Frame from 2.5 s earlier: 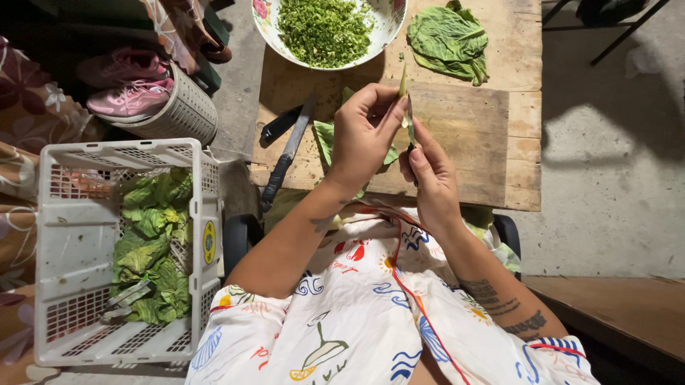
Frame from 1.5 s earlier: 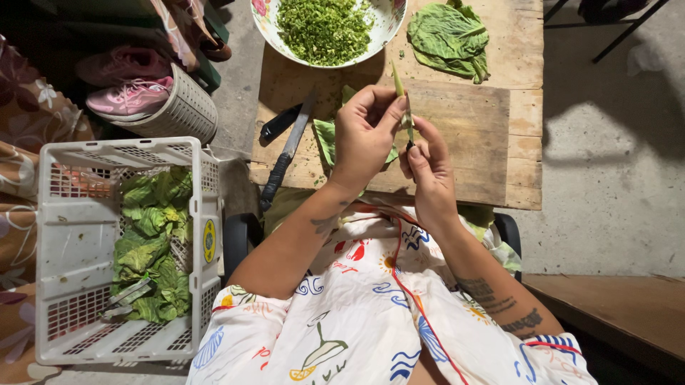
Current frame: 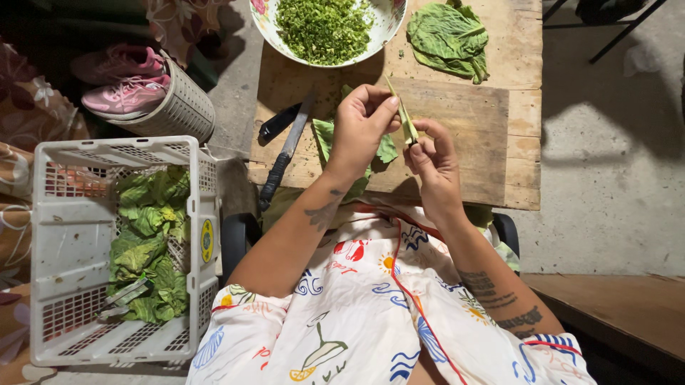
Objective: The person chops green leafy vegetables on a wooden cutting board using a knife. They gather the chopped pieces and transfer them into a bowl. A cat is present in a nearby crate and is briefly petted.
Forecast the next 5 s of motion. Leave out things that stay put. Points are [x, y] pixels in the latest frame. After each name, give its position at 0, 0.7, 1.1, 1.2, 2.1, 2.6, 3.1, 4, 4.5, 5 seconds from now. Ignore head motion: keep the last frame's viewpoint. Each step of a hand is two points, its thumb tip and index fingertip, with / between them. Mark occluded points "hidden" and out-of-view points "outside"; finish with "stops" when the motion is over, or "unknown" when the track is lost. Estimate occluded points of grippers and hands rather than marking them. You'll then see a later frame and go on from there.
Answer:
small black-handled paring knife: [411, 139] [411, 140] [414, 139] [414, 139] [420, 124] [475, 112] [502, 115] [436, 138] [430, 134] [429, 132]
pale green vegetable stem: [404, 112] [406, 113] [407, 124] [407, 124] [416, 144] [424, 140] [417, 134] [416, 124] hidden hidden
curved green stem strip: hidden hidden hidden hidden [427, 123] [472, 105] [464, 110] stops
left hand: [395, 98]/[395, 99] [399, 100]/[398, 101] [401, 107]/[401, 109] [397, 104]/[400, 107] [412, 116]/[415, 116] [425, 147]/[428, 136] [409, 139]/[420, 121] [407, 131]/[412, 122] stops
right hand: [413, 147]/[413, 124] [411, 145]/[411, 116] [413, 141]/[415, 120] [413, 143]/[414, 121] [424, 136]/[425, 118] [471, 123]/[478, 100] [513, 136]/[516, 97] [440, 155]/[448, 143] [434, 153]/[439, 146] [435, 154]/[440, 145]

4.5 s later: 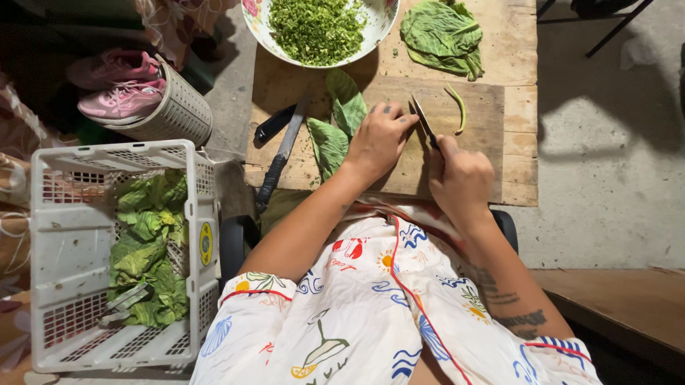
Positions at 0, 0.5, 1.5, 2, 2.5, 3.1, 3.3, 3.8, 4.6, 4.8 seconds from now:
small black-handled paring knife: [429, 133] [428, 130] [420, 121] [417, 120] [419, 124] [418, 124] [418, 123] [416, 122] [419, 124] [424, 133]
right hand: [434, 151]/[438, 144] [435, 152]/[439, 143] [425, 140]/[429, 134] [422, 140]/[426, 133] [423, 143]/[428, 139] [424, 145]/[428, 139] [423, 142]/[427, 136] [420, 142]/[424, 139] [423, 144]/[428, 140] [428, 151]/[431, 143]

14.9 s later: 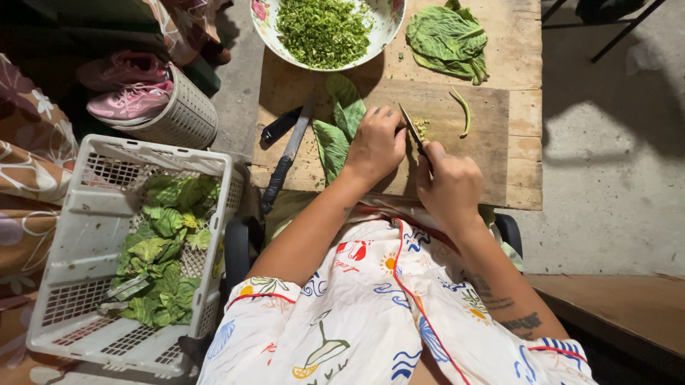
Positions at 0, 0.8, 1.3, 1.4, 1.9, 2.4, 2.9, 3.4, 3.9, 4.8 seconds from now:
small black-handled paring knife: [417, 140] [414, 136] [417, 142] [415, 139] [419, 146] [415, 143] [444, 129] [447, 136] [463, 131] [467, 129]
pile of chopped stem pieces: [422, 128] [422, 128] [422, 128] [422, 128] [422, 128] [422, 128] [422, 128] [422, 128] [420, 135] [396, 66]
left hand: [403, 131]/[400, 127] [403, 131]/[400, 128] [402, 131]/[400, 128] [401, 131]/[401, 128] [398, 131]/[399, 127] [401, 131]/[401, 125] [409, 117]/[413, 107] [425, 110]/[427, 102] [430, 143]/[429, 120] [395, 76]/[399, 71]
right hand: [421, 156]/[425, 153] [416, 152]/[419, 147] [421, 159]/[425, 154] [418, 157]/[421, 152] [423, 164]/[428, 156] [417, 160]/[423, 156] [451, 147]/[456, 139] [459, 152]/[459, 144] [474, 148]/[476, 142] [478, 147]/[480, 141]

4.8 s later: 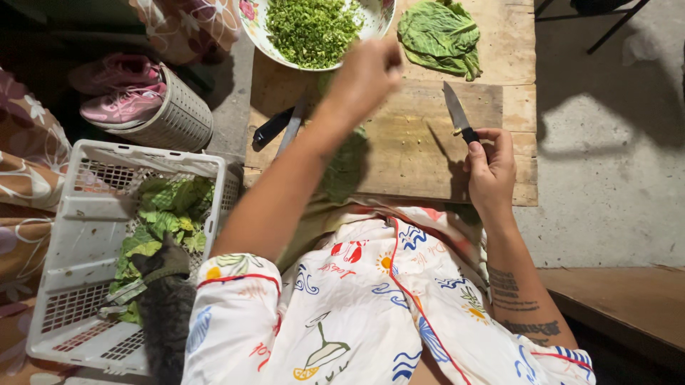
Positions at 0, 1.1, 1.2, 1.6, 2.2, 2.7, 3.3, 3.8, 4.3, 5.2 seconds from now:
small black-handled paring knife: [464, 125] [486, 121] [488, 122] [486, 125] [444, 142] [450, 137] [437, 121] [438, 125] [440, 128] [432, 117]
curved green stem strip: [457, 129] [457, 129] [457, 129] [448, 102] [416, 118] [413, 118] [426, 117] hidden hidden hidden
left hand: [391, 72]/[395, 67] [416, 67]/[427, 71] [456, 107]/[449, 99] [447, 102]/[453, 95] [402, 126]/[425, 111] [395, 126]/[409, 119] [405, 127]/[423, 111] stops
right hand: [475, 143]/[477, 137] [489, 140]/[495, 133] [492, 141]/[497, 135] [491, 142]/[497, 134] [450, 156]/[457, 151] [454, 153]/[461, 145] [440, 137]/[446, 133] [443, 143]/[448, 140] [444, 146]/[449, 143] [435, 133]/[440, 132]

